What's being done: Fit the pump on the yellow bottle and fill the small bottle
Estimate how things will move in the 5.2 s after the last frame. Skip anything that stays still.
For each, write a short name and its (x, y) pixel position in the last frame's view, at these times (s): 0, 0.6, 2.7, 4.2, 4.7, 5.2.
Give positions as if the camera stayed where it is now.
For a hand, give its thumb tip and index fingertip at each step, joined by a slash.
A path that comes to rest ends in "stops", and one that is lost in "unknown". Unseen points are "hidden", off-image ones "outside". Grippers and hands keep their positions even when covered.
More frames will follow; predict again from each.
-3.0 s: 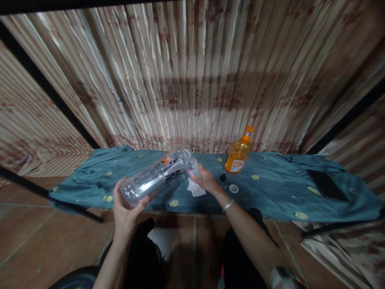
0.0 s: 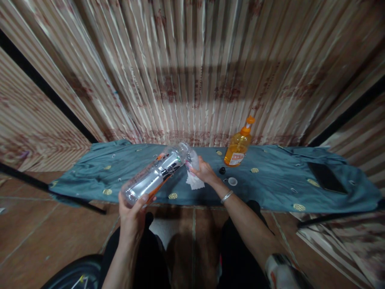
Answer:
large clear plastic bottle: (155, 176) (152, 176) (151, 176) hidden hidden (147, 179)
left hand: (149, 191)/(132, 183) (148, 192)/(127, 182) (147, 195)/(120, 177) unknown

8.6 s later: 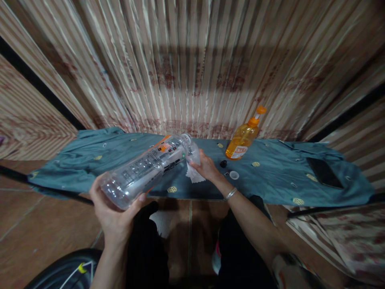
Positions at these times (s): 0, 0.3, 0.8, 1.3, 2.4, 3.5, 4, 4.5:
large clear plastic bottle: (146, 170) (147, 170) (150, 169) hidden (154, 167) (154, 162) (151, 159) (150, 161)

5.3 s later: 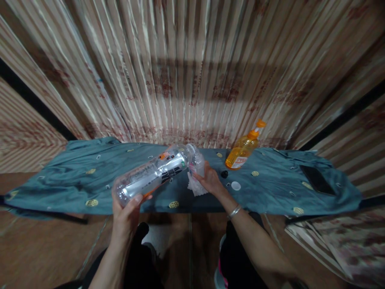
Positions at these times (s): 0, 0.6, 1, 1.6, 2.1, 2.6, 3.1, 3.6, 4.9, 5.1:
left hand: (143, 193)/(128, 177) (138, 194)/(120, 178) (139, 194)/(120, 178) (141, 193)/(122, 179) (142, 192)/(124, 176) (142, 191)/(124, 176) (142, 189)/(125, 176) (142, 189)/(126, 178) (144, 188)/(131, 174) (144, 187)/(131, 173)

